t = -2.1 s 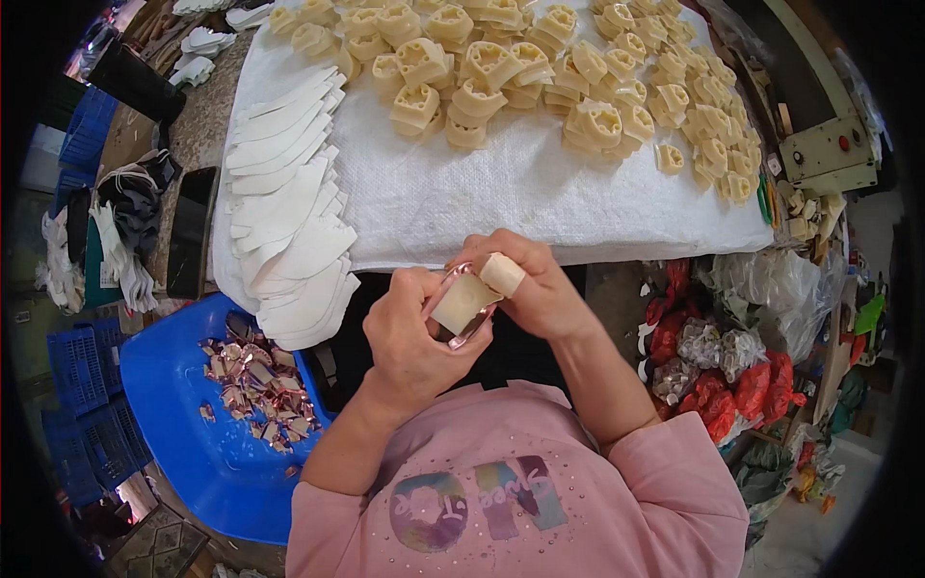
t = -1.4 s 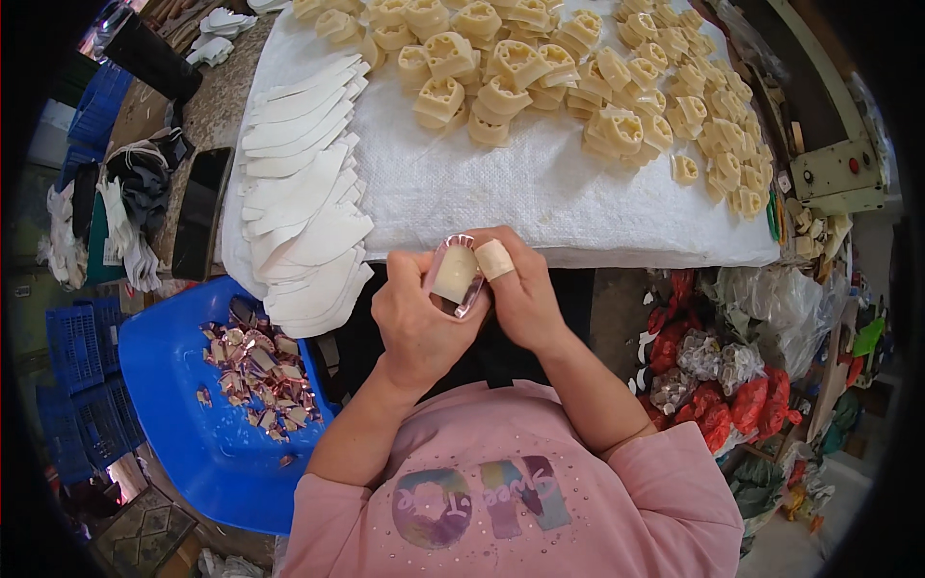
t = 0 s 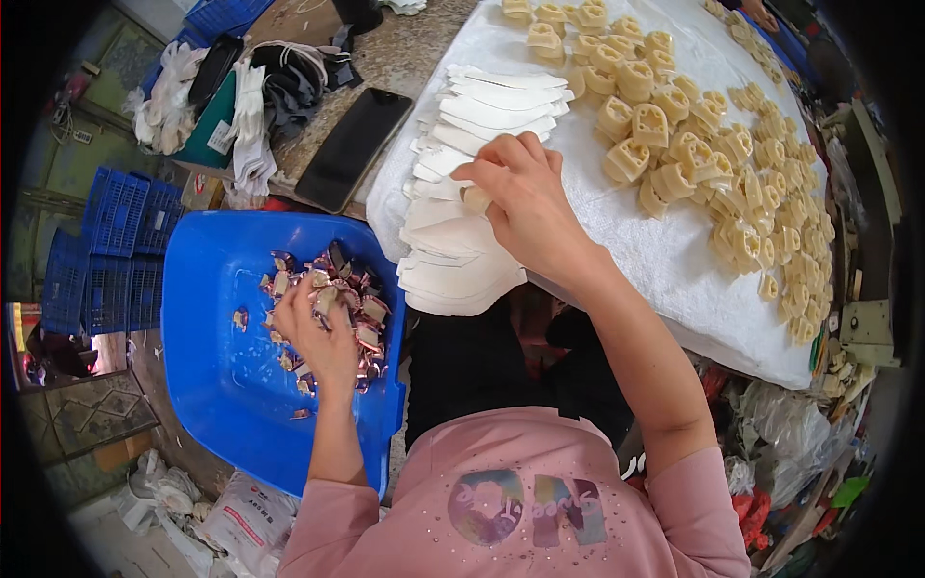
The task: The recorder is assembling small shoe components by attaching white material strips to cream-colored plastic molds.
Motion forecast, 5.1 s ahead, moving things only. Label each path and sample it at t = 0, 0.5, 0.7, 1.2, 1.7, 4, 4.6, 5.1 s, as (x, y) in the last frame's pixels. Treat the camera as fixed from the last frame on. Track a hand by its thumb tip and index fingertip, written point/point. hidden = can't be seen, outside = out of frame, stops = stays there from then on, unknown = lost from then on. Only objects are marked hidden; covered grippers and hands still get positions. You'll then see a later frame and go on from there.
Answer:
curved white strip with metallic pink face: (451, 185) (471, 199) (622, 177) (589, 285) (561, 276) (567, 284) (583, 285) (579, 298)
cream plastic heel block: (739, 246) (739, 246) (739, 246) (739, 246) (755, 243) (615, 323) (622, 309) (611, 298)
left hand: (332, 305)/(312, 275) (443, 232)/(455, 219) (447, 231)/(458, 213) (602, 282)/(608, 277) (564, 260)/(580, 258) (577, 295)/(607, 281) (578, 294)/(590, 268) (589, 303)/(589, 291)
right hand: (490, 204)/(464, 188) (511, 193)/(500, 184) (636, 183)/(647, 168) (685, 284)/(718, 250) (742, 262)/(765, 246) (617, 322)/(644, 309) (625, 313)/(647, 306) (611, 327)/(612, 310)

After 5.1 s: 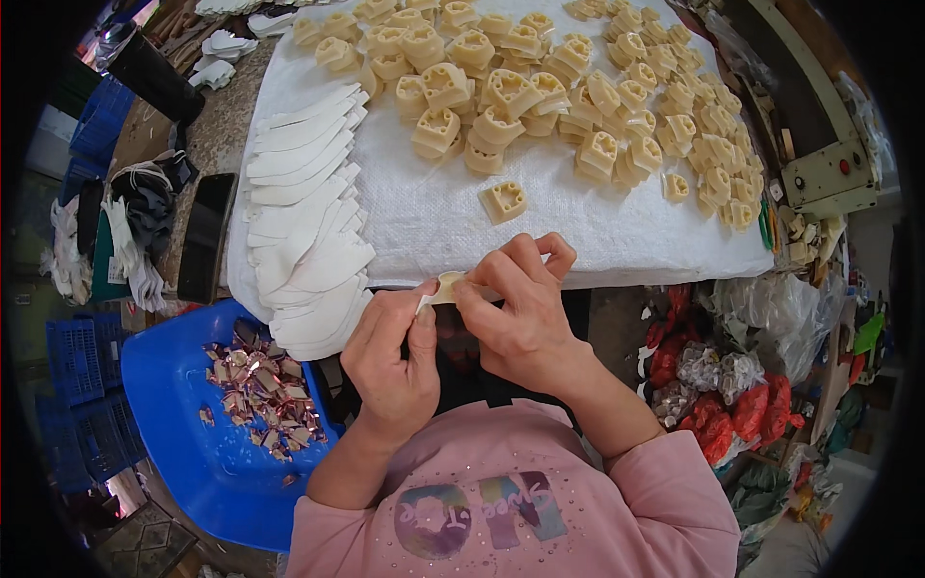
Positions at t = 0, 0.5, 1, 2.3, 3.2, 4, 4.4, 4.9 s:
curved white strip with metallic pink face: (432, 295) (451, 306) (457, 320) (451, 307) (461, 297) (468, 304) (454, 308) (452, 304)
cream plastic heel block: (452, 286) (472, 312) (473, 324) (464, 302) (460, 312) (478, 316) (475, 306) (461, 328)
left hand: (424, 303)/(428, 288) (444, 312)/(443, 295) (465, 317)/(448, 320) (458, 323)/(458, 322) (459, 318)/(446, 311) (460, 310)/(453, 304) (460, 333)/(457, 316) (435, 310)/(451, 261)
right hand: (477, 310)/(458, 298) (482, 317)/(467, 304) (485, 331)/(461, 313) (484, 304)/(467, 288) (476, 282)/(461, 253) (475, 310)/(480, 295) (476, 318)/(468, 265) (465, 317)/(450, 289)

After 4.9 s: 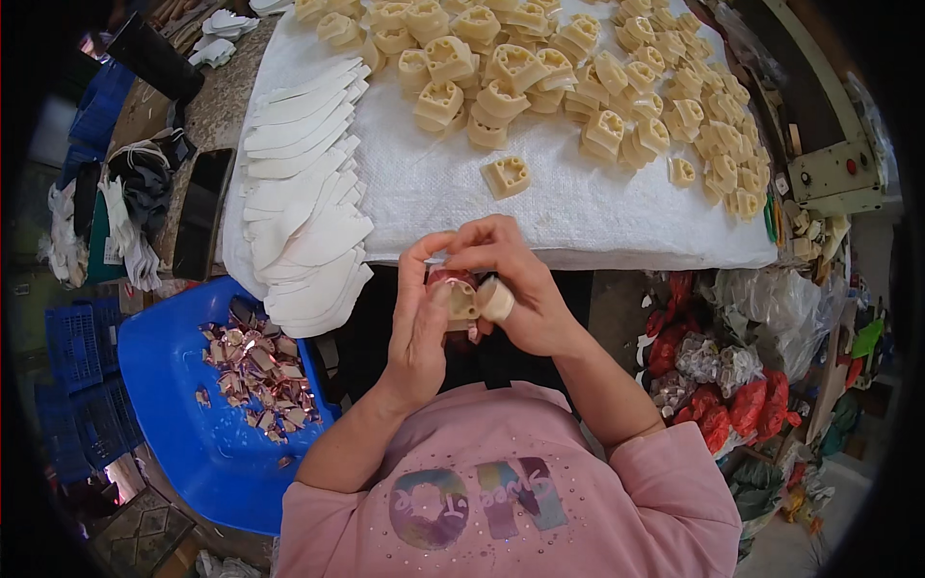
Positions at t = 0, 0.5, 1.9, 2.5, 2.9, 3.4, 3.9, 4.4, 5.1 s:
curved white strip with metallic pink face: (449, 279) hidden (454, 302) (468, 321) (467, 302) (450, 284) (426, 270) (248, 354) hidden
cream plastic heel block: (458, 302) (467, 311) (460, 283) (464, 297) (454, 283) (433, 269) (421, 277) (247, 357) hidden
left hand: (432, 284)/(450, 235) (445, 297)/(442, 238) (467, 297)/(444, 246) (486, 304)/(452, 271) (479, 285)/(440, 260) (462, 271)/(417, 249) (428, 294)/(415, 279) (253, 365)/(238, 349) (326, 268)/(316, 231)
right hand: (463, 293)/(448, 264) (452, 293)/(434, 288) (478, 242)/(465, 255) (487, 255)/(468, 274) (485, 244)/(453, 258) (476, 248)/(450, 225) (426, 290)/(438, 258) (352, 237)/(328, 213) (333, 192)/(318, 182)

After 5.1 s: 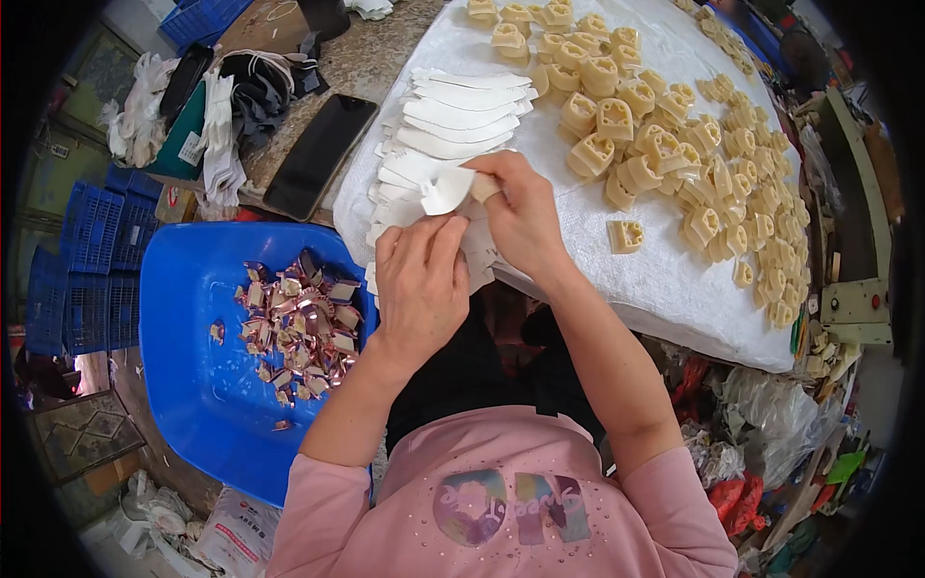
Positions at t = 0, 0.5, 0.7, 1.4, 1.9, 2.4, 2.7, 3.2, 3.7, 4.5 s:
cream plastic heel block: (624, 237) (624, 237) (624, 237) (622, 237) (652, 271) (598, 323) (595, 318) (585, 307) (583, 298) (587, 332)
curved white strip with metallic pink face: (447, 188) (556, 150) (609, 170) (551, 267) (551, 268) (560, 288) (558, 296) (564, 291) (573, 304) (581, 319)
left hand: (453, 257)/(465, 219) (462, 265)/(462, 215) (467, 268)/(464, 215) (546, 264)/(557, 244) (533, 261)/(558, 249) (557, 299)/(585, 286) (559, 301)/(582, 283) (543, 297)/(549, 281) (566, 311)/(574, 294) (581, 328)/(580, 324)
right hand: (482, 190)/(471, 174) (568, 177)/(565, 169) (616, 204)/(623, 197) (621, 252)/(639, 238) (648, 286)/(657, 249) (596, 319)/(627, 311) (589, 317)/(621, 307) (590, 318)/(606, 306) (587, 323)/(592, 316) (579, 333)/(589, 322)

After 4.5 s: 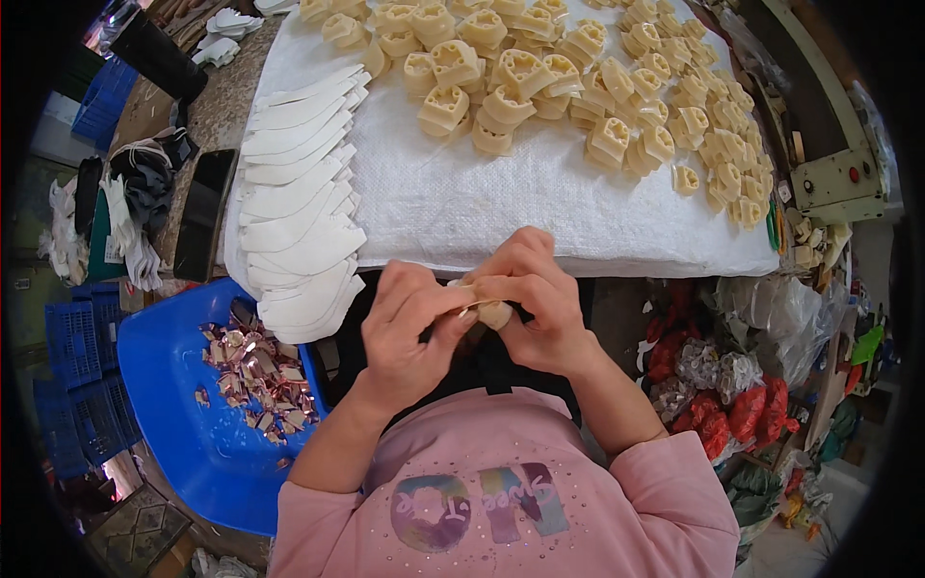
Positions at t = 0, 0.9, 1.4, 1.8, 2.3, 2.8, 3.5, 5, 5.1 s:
cream plastic heel block: (478, 308) (488, 300) (476, 307) (474, 312) (479, 296) (493, 304) (461, 298) (450, 282) (454, 285)
curved white strip with metallic pink face: (462, 298) (483, 284) (493, 317) (477, 318) (466, 278) (475, 294) (447, 283) (443, 272) (449, 279)
left hand: (472, 305)/(464, 303) (469, 318)/(474, 312) (467, 320)/(457, 322) (465, 316)/(462, 315) (467, 290)/(456, 285) (474, 296)/(463, 290) (455, 301)/(468, 244) (509, 359)/(450, 238) (500, 339)/(450, 240)
right hand: (477, 310)/(473, 299) (524, 291)/(500, 277) (495, 292)/(481, 265) (469, 287)/(465, 267) (480, 288)/(475, 267) (491, 302)/(498, 281) (464, 333)/(461, 275) (444, 298)/(459, 266) (452, 293)/(462, 265)

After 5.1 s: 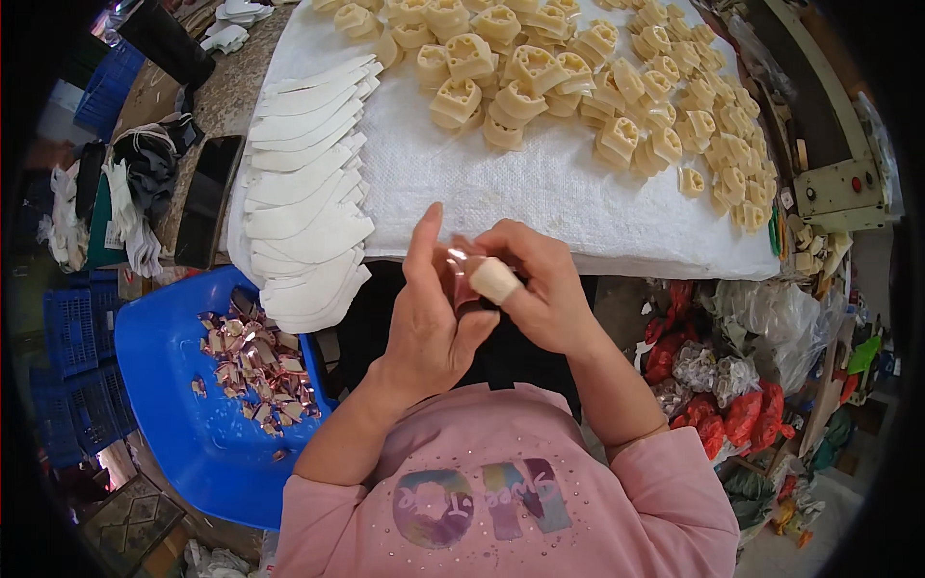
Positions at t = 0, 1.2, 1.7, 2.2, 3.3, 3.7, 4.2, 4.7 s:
curved white strip with metallic pink face: (461, 269) (490, 301) (474, 282) (460, 258) hidden hidden hidden hidden
left hand: (512, 330)/(465, 229) (498, 286)/(464, 263) (483, 275)/(447, 248) (462, 281)/(449, 268) (295, 266)/(288, 234) (349, 240)/(347, 208) (349, 243)/(343, 216) (350, 245)/(342, 222)
right hand: (463, 283)/(474, 256) (503, 245)/(476, 251) (493, 251)/(468, 239) (463, 281)/(465, 253) (377, 162)/(364, 144) (374, 154)/(363, 146) (349, 195)/(326, 177) (350, 182)/(331, 173)

